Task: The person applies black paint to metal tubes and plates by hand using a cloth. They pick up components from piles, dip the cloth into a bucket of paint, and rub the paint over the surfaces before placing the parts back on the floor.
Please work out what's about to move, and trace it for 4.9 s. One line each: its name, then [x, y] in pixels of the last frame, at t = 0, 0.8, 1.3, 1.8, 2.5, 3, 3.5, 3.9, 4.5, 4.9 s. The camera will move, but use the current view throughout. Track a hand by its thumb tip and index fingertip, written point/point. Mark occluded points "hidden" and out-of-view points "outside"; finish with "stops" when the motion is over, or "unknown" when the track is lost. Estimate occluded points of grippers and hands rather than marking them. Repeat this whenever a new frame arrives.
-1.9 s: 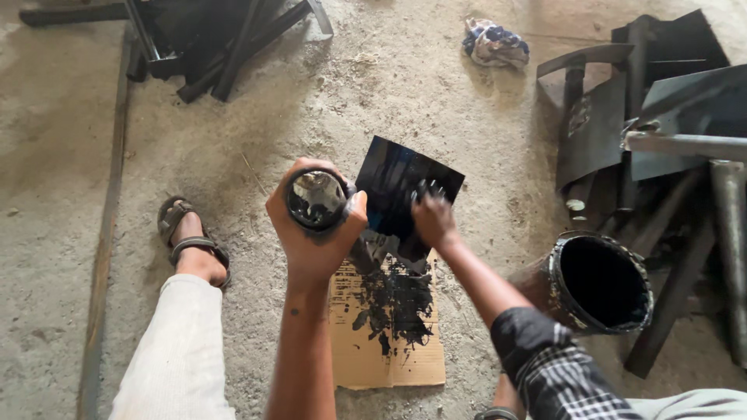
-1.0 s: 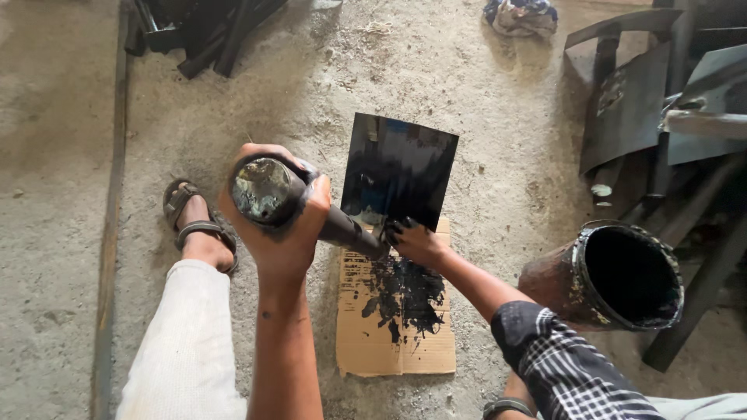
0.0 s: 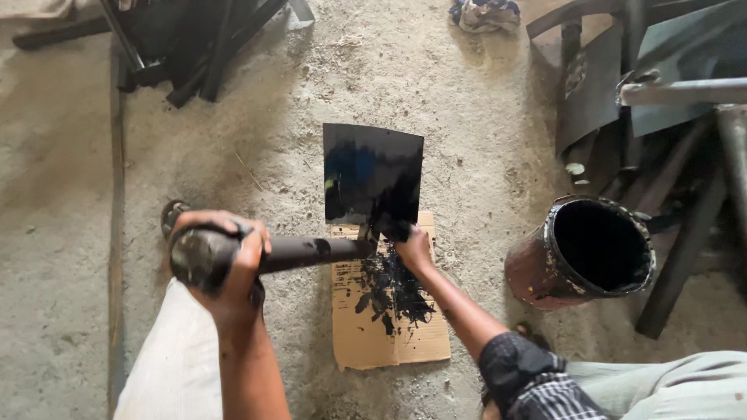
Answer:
metal hoe with tube handle: [350, 218] [360, 208] [351, 204] [380, 209] [426, 238] [409, 216] [403, 211] [388, 200] [407, 224] [401, 236]
black paint-soaked cloth: [398, 231] [393, 233] [387, 242] [387, 243] [442, 245] [398, 246] [418, 239] [425, 227] [407, 223] [398, 216]
left hand: [251, 238]/[221, 222] [256, 247]/[229, 245] [272, 245]/[239, 236] [296, 240]/[266, 236] [416, 82]/[388, 77] [439, 53]/[412, 25] [433, 61]/[407, 34] [357, 132]/[330, 122] [375, 265]/[354, 262] [396, 322]/[374, 312]
right hand: [402, 240]/[396, 225] [382, 249]/[388, 236] [385, 252]/[379, 244] [381, 258]/[381, 244] [445, 259]/[439, 243] [395, 254]/[396, 254] [424, 248]/[418, 242] [428, 225]/[430, 226] [418, 228]/[411, 220] [407, 217]/[404, 217]

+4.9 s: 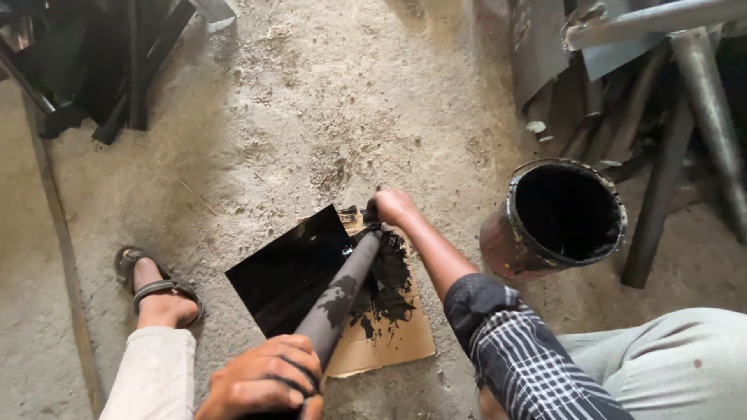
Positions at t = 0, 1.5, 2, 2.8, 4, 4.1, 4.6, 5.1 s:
metal hoe with tube handle: [324, 280] [330, 243] [313, 261] [288, 287] [328, 83] [329, 138] [340, 144] [315, 167]
black paint-soaked cloth: [372, 211] [376, 266] [366, 252] [423, 250] [469, 177] [468, 226] [438, 211] [275, 87]
left hand: [327, 384]/[292, 386] [316, 58]/[270, 31] [269, 83]/[237, 76] [74, 304]/[30, 338] [269, 158]/[245, 155] [303, 201]/[287, 187] [295, 133]/[276, 132] [279, 134]/[262, 134]
right hand: [382, 211]/[380, 211] [382, 270]/[387, 263] [371, 256]/[376, 262] [427, 258]/[421, 244] [472, 204]/[468, 172] [470, 243]/[448, 222] [440, 231]/[421, 207] [284, 122]/[214, 93]

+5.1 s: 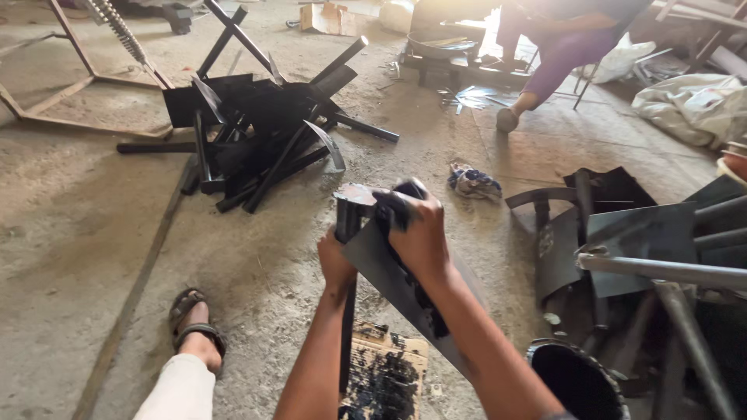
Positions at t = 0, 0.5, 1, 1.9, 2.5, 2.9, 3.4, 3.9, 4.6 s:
metal hoe with tube handle: [376, 259] [384, 274] [377, 277] [387, 288] [416, 298] [419, 284] [404, 259] [418, 286] [387, 289]
black paint-soaked cloth: [399, 203] [434, 213] [423, 274] [402, 228] [393, 200] [457, 237] [466, 329] [409, 199] [420, 218]
left hand: [365, 231]/[352, 229] [357, 239]/[350, 235] [359, 243]/[352, 237] [366, 244]/[359, 238] [392, 252]/[383, 246] [388, 236]/[384, 229] [374, 221]/[366, 220] [391, 235]/[380, 230] [354, 243]/[362, 239]
right hand: [394, 219]/[374, 196] [427, 221]/[422, 201] [428, 296]/[413, 272] [416, 255]/[404, 232] [408, 219]/[381, 201] [453, 259]/[439, 237] [470, 347]/[453, 331] [408, 210]/[395, 191] [427, 235]/[413, 210]

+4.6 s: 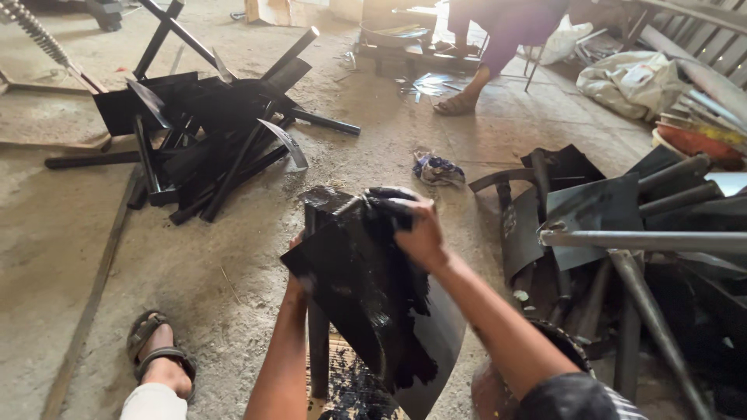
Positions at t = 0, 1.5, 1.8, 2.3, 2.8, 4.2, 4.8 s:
metal hoe with tube handle: [364, 286] [347, 259] [325, 232] [354, 278] [346, 242] [304, 322] [327, 341]
black paint-soaked cloth: [391, 210] [443, 268] [433, 297] [433, 249] [422, 312] [545, 225] [416, 289]
left hand: [325, 243]/[333, 237] [315, 233]/[316, 231] [289, 216]/[285, 218] [326, 254]/[328, 256] [317, 221]/[309, 221] [351, 323]/[347, 323] [314, 325]/[331, 316]
right hand: [399, 226]/[384, 202] [444, 286]/[438, 267] [439, 312]/[427, 299] [444, 268]/[428, 243] [443, 342]/[422, 322] [575, 218]/[560, 212] [441, 287]/[418, 277]

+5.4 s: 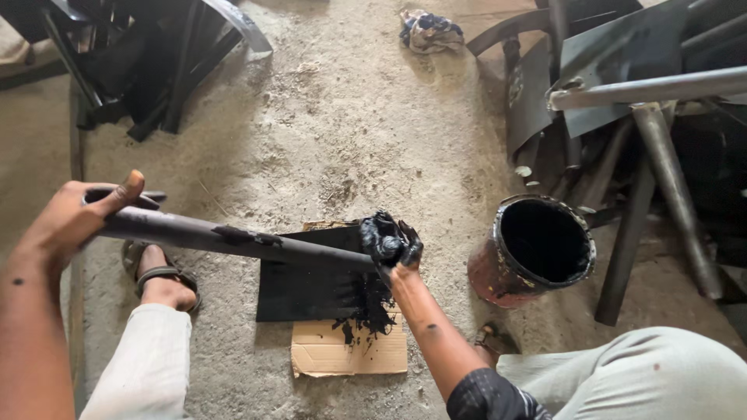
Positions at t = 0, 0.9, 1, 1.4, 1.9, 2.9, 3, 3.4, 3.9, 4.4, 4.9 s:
metal hoe with tube handle: [292, 264] [288, 260] [290, 258] [310, 247] [316, 246] [320, 219] [322, 207] [340, 219] [323, 219] [333, 221] [335, 230]
black paint-soaked cloth: [388, 240] [371, 250] [361, 244] [147, 192] [212, 200] [389, 249] [395, 247] [389, 228] [323, 244] [215, 293] [322, 227]
left hand: [140, 183]/[133, 208] [107, 176]/[126, 176] [99, 171]/[125, 165] [58, 173]/[141, 159] [95, 166]/[144, 161] [216, 49]/[211, 65] [286, 36]/[279, 57] [275, 268]/[264, 205] [194, 265]/[194, 207] [209, 279]/[155, 188] [245, 276]/[259, 240]
right hand: [397, 225]/[380, 219] [367, 244]/[368, 250] [359, 242]/[362, 250] [141, 193]/[155, 179] [212, 231]/[205, 196] [400, 257]/[399, 241] [397, 248]/[398, 236] [388, 228]/[386, 212] [327, 241]/[320, 231] [206, 311]/[199, 279] [318, 222]/[312, 222]

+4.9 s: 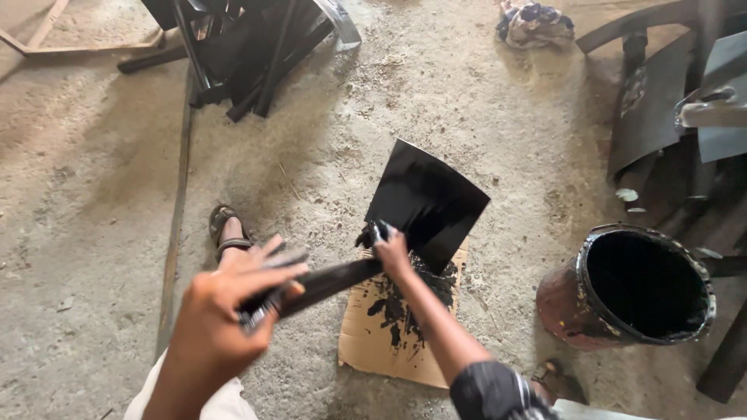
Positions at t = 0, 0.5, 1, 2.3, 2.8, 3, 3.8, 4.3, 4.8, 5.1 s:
metal hoe with tube handle: [385, 247] [396, 217] [426, 249] [447, 247] [406, 292] [286, 168] outside hidden hidden hidden
black paint-soaked cloth: [373, 234] [384, 234] [370, 185] [634, 207] [658, 202] [663, 187] [633, 196] [742, 197] [730, 208] outside
left hand: [280, 297]/[299, 260] [333, 192]/[330, 178] [415, 220]/[365, 171] [440, 255]/[422, 247] [345, 265]/[325, 275] [31, 178]/outside [337, 258]/[286, 254] [359, 276]/[322, 262] [405, 264]/[378, 253] [497, 243]/[487, 222]
right hand: [370, 229]/[364, 228] [396, 219]/[381, 217] [370, 211]/[361, 173] [672, 248]/[621, 184] [685, 230]/[654, 182] [690, 225]/[666, 176] [659, 229]/[631, 182] outside/[745, 184] outside/[705, 197] outside

